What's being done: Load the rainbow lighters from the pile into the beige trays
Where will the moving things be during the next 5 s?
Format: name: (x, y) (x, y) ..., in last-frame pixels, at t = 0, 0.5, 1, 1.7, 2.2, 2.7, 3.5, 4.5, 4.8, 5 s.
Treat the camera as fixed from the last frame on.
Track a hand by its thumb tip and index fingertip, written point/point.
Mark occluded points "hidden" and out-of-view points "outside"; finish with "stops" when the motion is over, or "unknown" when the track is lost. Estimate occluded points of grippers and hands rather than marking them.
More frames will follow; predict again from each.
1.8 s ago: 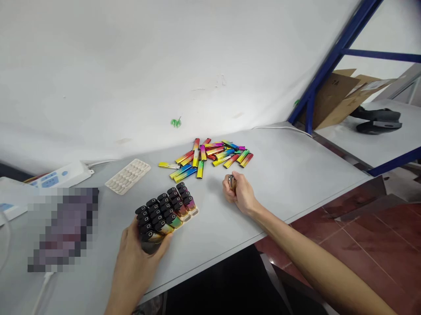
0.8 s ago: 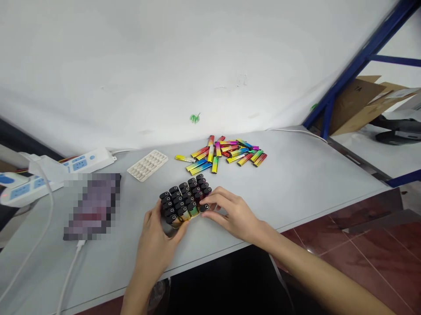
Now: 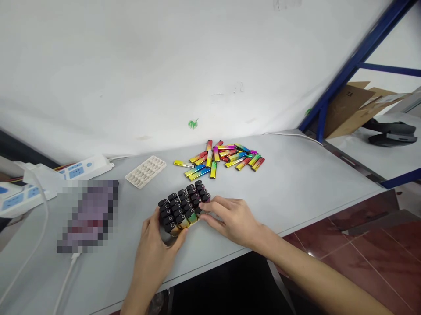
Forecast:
green-gold lighter: (213, 170) (219, 173) (229, 168) (233, 169) (235, 169) (234, 164) (228, 165) stops
left hand: (183, 226)/(160, 206) (182, 225)/(159, 207) (181, 225)/(160, 210) (182, 225)/(159, 211) (184, 224)/(164, 213) (174, 221)/(152, 205) (229, 168)/(223, 165) (228, 170)/(223, 166) (231, 167)/(222, 161) (230, 168)/(222, 162)
right hand: (205, 218)/(201, 209) (214, 176)/(218, 175) (226, 172)/(227, 168) (229, 171)/(234, 166) (229, 167)/(235, 168) (235, 165)/(232, 160) (232, 169)/(225, 162) (232, 172)/(225, 163) (232, 168)/(225, 161) (233, 168)/(224, 162)

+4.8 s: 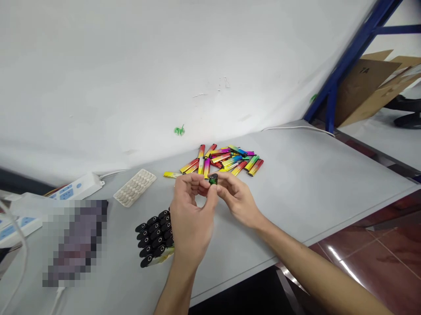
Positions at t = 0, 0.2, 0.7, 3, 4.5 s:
green-gold lighter: (213, 180) (213, 181) (217, 185) (218, 193) (202, 223)
left hand: (213, 186)/(203, 179) (214, 186)/(204, 179) (214, 186)/(213, 179) (149, 256)/(123, 231) (168, 250)/(151, 229)
right hand: (215, 187)/(208, 177) (214, 187)/(207, 178) (219, 183)/(212, 175) (217, 184)/(216, 184) (201, 229)/(202, 220)

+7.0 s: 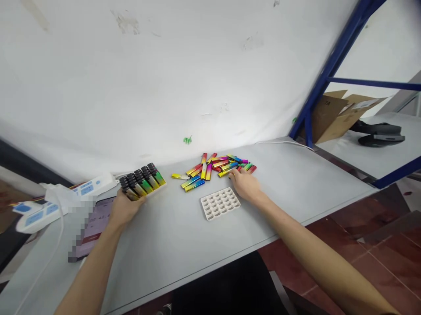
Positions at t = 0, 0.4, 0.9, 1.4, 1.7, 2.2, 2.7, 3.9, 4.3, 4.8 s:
beige slotted tray: (220, 203) (220, 203) (218, 202) (211, 199) (211, 199) (211, 199) (211, 199) (211, 199) (211, 199) (216, 199)
red-gold lighter: hidden (234, 168) (236, 178) (221, 189) (221, 190) (214, 186) (215, 190) (217, 193) (227, 179) (233, 179)
left hand: (146, 194)/(134, 189) (182, 212)/(180, 204) (209, 198)/(215, 198) (210, 189)/(211, 180) (211, 190)/(213, 182) (212, 191)/(212, 186) (214, 194)/(214, 189) (211, 195)/(215, 191) (212, 193)/(210, 182) (216, 211)/(220, 197)
right hand: (232, 174)/(232, 174) (235, 174)/(234, 168) (234, 172)/(228, 177) (218, 192)/(216, 187) (218, 192)/(216, 189) (222, 188)/(217, 179) (221, 191)/(217, 190) (222, 196)/(218, 192) (223, 182)/(223, 174) (235, 168)/(230, 178)

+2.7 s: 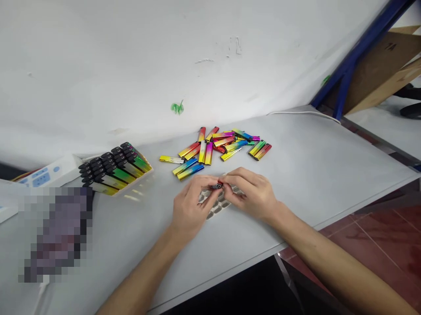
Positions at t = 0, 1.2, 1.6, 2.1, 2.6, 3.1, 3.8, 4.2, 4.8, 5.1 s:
beige slotted tray: (216, 201) (216, 201) (216, 201) (220, 195) (220, 195) (219, 195) (228, 204) (223, 197) stops
red-gold lighter: (219, 184) (222, 188) (235, 168) (246, 168) (251, 172) (253, 169) (215, 188) (206, 189) (201, 183) (201, 183)
left hand: (218, 190)/(218, 184) (214, 191)/(221, 188) (214, 188)/(212, 173) (219, 208)/(225, 190) (220, 208)/(222, 185) (209, 213)/(200, 191) (227, 228)/(212, 200) (222, 222)/(207, 199) (216, 218)/(200, 195) (216, 216)/(200, 194)
right hand: (227, 185)/(221, 184) (229, 192)/(224, 187) (231, 171)/(230, 160) (251, 152)/(239, 166) (247, 154)/(251, 178) (252, 150)/(248, 173) (219, 187)/(219, 177) (214, 185)/(212, 175) (240, 150)/(241, 145) (240, 151)/(238, 153)

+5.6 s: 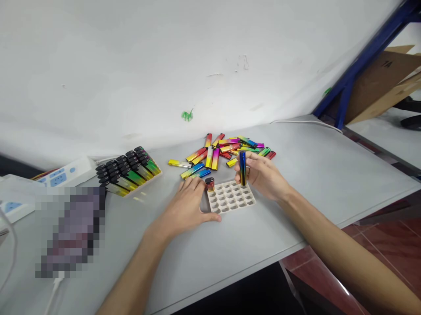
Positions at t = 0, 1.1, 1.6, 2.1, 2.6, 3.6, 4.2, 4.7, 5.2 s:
blue-gold lighter: (243, 168) (254, 165) (233, 173) (225, 183) stops
silver-gold lighter: (233, 162) (233, 162) (233, 162) (233, 162) (236, 161) (249, 172) (252, 163) (238, 197) (244, 205)
left hand: (223, 219)/(209, 194) (224, 219)/(208, 197) (226, 224)/(210, 198) (226, 225)/(210, 201) (226, 222)/(210, 199) (226, 224)/(210, 199) (228, 227)/(212, 196) (229, 197)/(227, 203) (236, 210)/(231, 213)
right hand: (245, 160)/(240, 161) (251, 151)/(255, 172) (235, 170)/(232, 166) (222, 189)/(222, 179) (247, 163)/(240, 156) (253, 153)/(244, 161) (257, 147)/(252, 166) (246, 198)/(235, 196) (253, 210)/(238, 208)

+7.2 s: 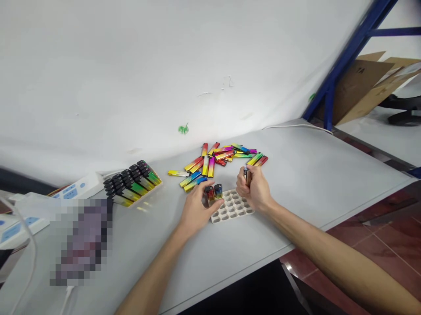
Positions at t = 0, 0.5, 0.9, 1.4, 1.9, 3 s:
beige slotted tray: (231, 205) (228, 208) (226, 210) (220, 210) stops
silver-gold lighter: (248, 176) (224, 184) (221, 188) (214, 194) stops
red-gold lighter: (261, 162) (261, 162) (261, 162) (261, 162) (253, 165) (252, 175)
left hand: (221, 199)/(215, 183) (214, 200)/(216, 194) (221, 198)/(216, 197) (216, 199)/(210, 196) stops
right hand: (244, 164)/(246, 182) (225, 178)/(225, 177) (220, 189)/(222, 187) (254, 163)/(267, 159) (249, 166)/(244, 156) (251, 161)/(244, 174)

